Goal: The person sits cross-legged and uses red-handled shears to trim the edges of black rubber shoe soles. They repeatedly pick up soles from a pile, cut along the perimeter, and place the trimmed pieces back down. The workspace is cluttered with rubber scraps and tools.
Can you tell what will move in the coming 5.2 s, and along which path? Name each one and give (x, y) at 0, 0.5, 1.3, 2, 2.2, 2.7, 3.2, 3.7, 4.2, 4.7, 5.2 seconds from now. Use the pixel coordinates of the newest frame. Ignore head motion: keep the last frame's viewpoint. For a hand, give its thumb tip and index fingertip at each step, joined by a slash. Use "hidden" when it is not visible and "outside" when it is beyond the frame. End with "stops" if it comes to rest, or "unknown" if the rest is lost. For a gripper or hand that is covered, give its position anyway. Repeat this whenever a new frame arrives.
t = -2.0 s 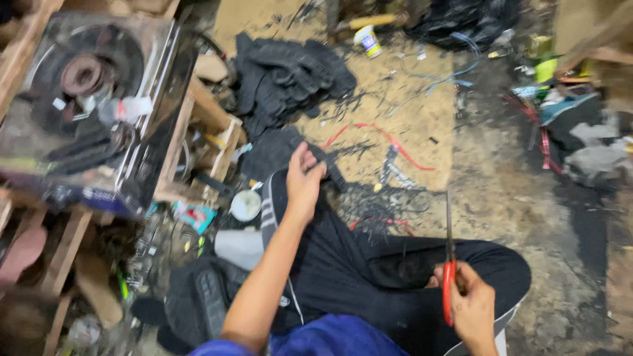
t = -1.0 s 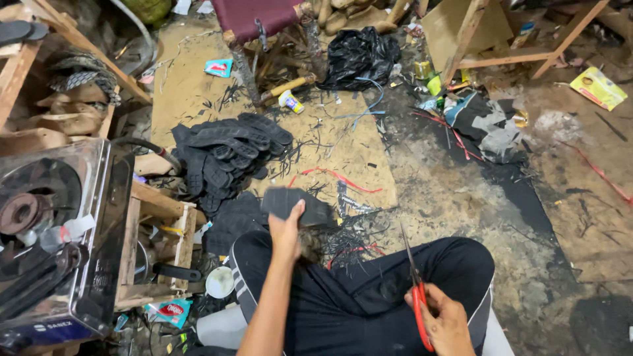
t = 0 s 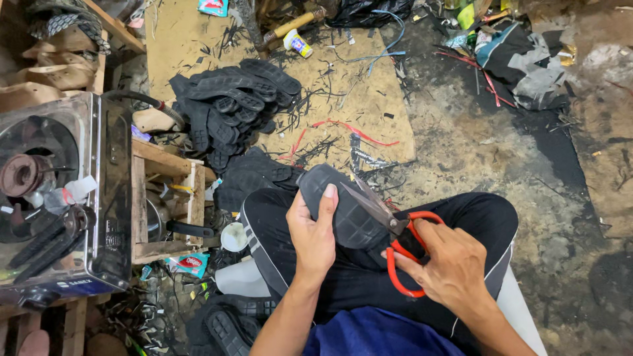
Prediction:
red-handled shears: (398, 227) (398, 235) (396, 232) (403, 242) (409, 231) (409, 235) (419, 241) (411, 230) (387, 233) (388, 223) (386, 229)
black rubber shoe sole: (343, 209) (336, 211) (347, 221) (339, 225) (334, 228) (337, 245) (334, 244) (307, 160) (283, 195) (296, 192) (298, 194)
left hand: (332, 189)/(334, 180) (327, 186)/(330, 175) (342, 202)/(347, 190) (342, 209)/(346, 191) (342, 212)/(346, 199) (350, 235)/(358, 219) (346, 240)/(352, 230) (326, 201)/(313, 168) (331, 205)/(271, 177) (334, 212)/(306, 186) (331, 211)/(307, 185)
right hand: (388, 257)/(415, 227) (393, 267)/(415, 241) (392, 263)/(412, 237) (402, 270)/(416, 261) (407, 264)/(416, 242) (415, 270)/(426, 230) (427, 274)/(434, 244) (404, 256)/(411, 242) (381, 265)/(400, 231) (385, 257)/(408, 224) (381, 261)/(402, 230)

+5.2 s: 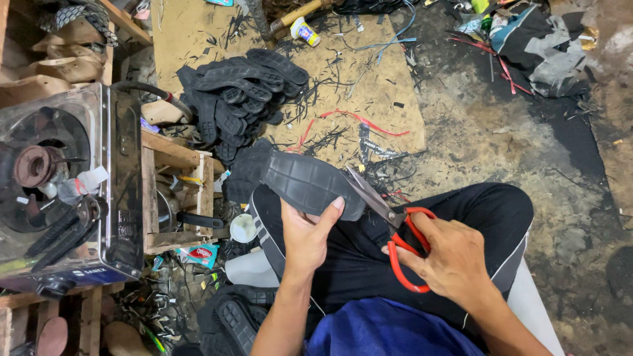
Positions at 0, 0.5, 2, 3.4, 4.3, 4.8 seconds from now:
red-handled shears: (396, 220) (400, 227) (400, 228) (407, 234) (401, 228) (399, 222)
black rubber shoe sole: (307, 185) (304, 181) (289, 181) (295, 185) (307, 182) (320, 187)
left hand: (340, 202)/(316, 176) (338, 206)/(316, 174) (320, 191)/(280, 164) (307, 186)/(296, 169) (327, 195)/(313, 170) (335, 199)/(325, 174)
right hand: (391, 252)/(412, 221) (394, 257)/(412, 221) (386, 254)/(409, 234) (396, 263)/(417, 239) (391, 258)/(406, 226) (388, 257)/(410, 224)

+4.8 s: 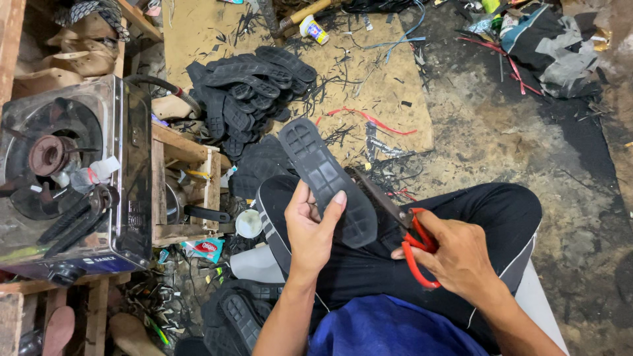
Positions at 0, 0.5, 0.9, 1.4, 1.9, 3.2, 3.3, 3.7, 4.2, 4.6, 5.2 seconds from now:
red-handled shears: (405, 220) (406, 220) (425, 209) (421, 218) (397, 223) (423, 207) (429, 203) (437, 195) (420, 251) (415, 248) (406, 241)
black rubber shoe sole: (327, 182) (322, 181) (373, 212) (346, 200) (357, 207) (370, 236) (373, 232) (384, 223) (341, 207) (350, 223) (354, 233)
left hand: (341, 195)/(332, 170) (339, 195)/(322, 166) (368, 217)/(369, 189) (337, 183)/(335, 170) (347, 192)/(343, 176) (324, 187)/(359, 166) (333, 193)/(362, 163) (369, 204)/(362, 161) (338, 193)/(329, 175) (346, 208)/(341, 192) (349, 213)/(347, 213)
right hand: (394, 254)/(416, 222) (399, 250)/(417, 224) (396, 237)/(407, 215) (409, 243)/(430, 233) (383, 254)/(408, 220) (401, 246)/(405, 234) (404, 240)/(409, 228) (409, 224)/(410, 221) (418, 271)/(431, 263) (415, 276)/(435, 263) (406, 271)/(413, 241)

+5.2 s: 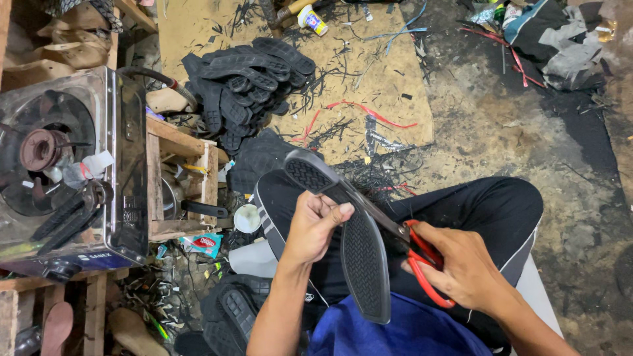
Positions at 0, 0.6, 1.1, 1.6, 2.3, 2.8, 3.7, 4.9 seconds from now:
red-handled shears: (405, 235) (398, 222) (417, 222) (405, 223) (399, 217) (405, 228) (404, 220) (413, 231)
black rubber shoe sole: (353, 227) (366, 235) (371, 229) (365, 223) (363, 218) (356, 219) (360, 211) (346, 206)
left hand: (349, 208)/(347, 207) (359, 215)/(351, 218) (351, 211)/(347, 164) (340, 195)/(334, 178) (351, 202)/(346, 184) (343, 203)/(344, 180) (348, 208)/(356, 189) (343, 207)/(334, 146)
right hand: (406, 266)/(413, 236) (400, 249)/(411, 232) (399, 257)/(406, 244) (391, 260)/(414, 218) (383, 261)/(416, 218) (398, 270)/(425, 230) (393, 267)/(422, 215) (410, 276)/(432, 225)

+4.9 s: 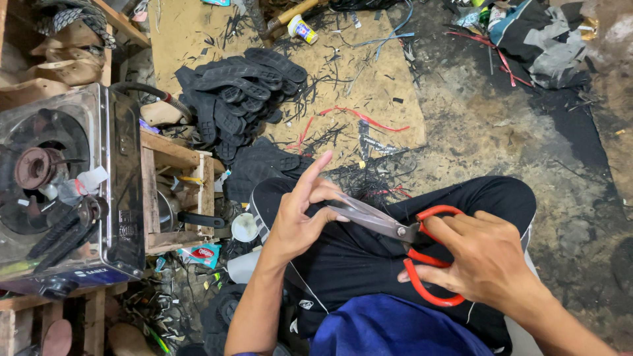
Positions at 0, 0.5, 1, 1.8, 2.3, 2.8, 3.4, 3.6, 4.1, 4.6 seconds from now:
red-handled shears: (408, 233) (413, 237) (433, 221) (413, 218) (413, 205) (414, 195) (403, 223) (400, 221) (402, 220) (408, 221)
black rubber shoe sole: (341, 212) (332, 207) (340, 207) (310, 176) (288, 182) (384, 266) (359, 221) (354, 215) (352, 219) (341, 222)
left hand: (338, 213)/(326, 152) (336, 214)/(329, 153) (337, 212)/(336, 158) (327, 191)/(326, 174) (356, 204)/(343, 197) (354, 202)/(353, 173) (344, 202)/(331, 175) (346, 204)/(332, 176) (345, 205)/(333, 178) (340, 208)/(335, 178)
right hand: (407, 279)/(427, 227) (413, 284)/(432, 229) (430, 258)/(438, 225) (401, 245)/(412, 239) (412, 229)/(398, 229) (386, 233)/(395, 222) (396, 251)/(421, 221) (393, 252)/(420, 223) (396, 249)/(426, 225) (404, 252)/(432, 221)

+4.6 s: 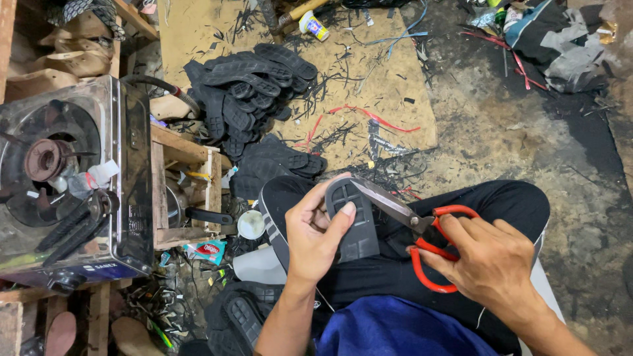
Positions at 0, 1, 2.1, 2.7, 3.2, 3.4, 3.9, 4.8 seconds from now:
red-handled shears: (419, 223) (435, 225) (433, 224) (439, 222) (430, 210) (424, 214) (412, 217) (413, 215)
black rubber shoe sole: (353, 222) (344, 227) (340, 237) (336, 237) (326, 180) (309, 175) (310, 183) (312, 186)
left hand: (352, 208)/(347, 177) (349, 212)/(352, 184) (349, 222)/(361, 196) (351, 225)/(364, 207) (355, 196)/(339, 159) (355, 193)/(324, 153) (355, 194)/(311, 155) (344, 210)/(319, 184)
right hand: (414, 254)/(445, 225) (438, 257)/(462, 225) (440, 252)/(459, 217) (448, 250)/(467, 216) (427, 238)/(444, 220) (423, 244)/(445, 220) (410, 247)/(435, 221) (417, 237)/(417, 224)

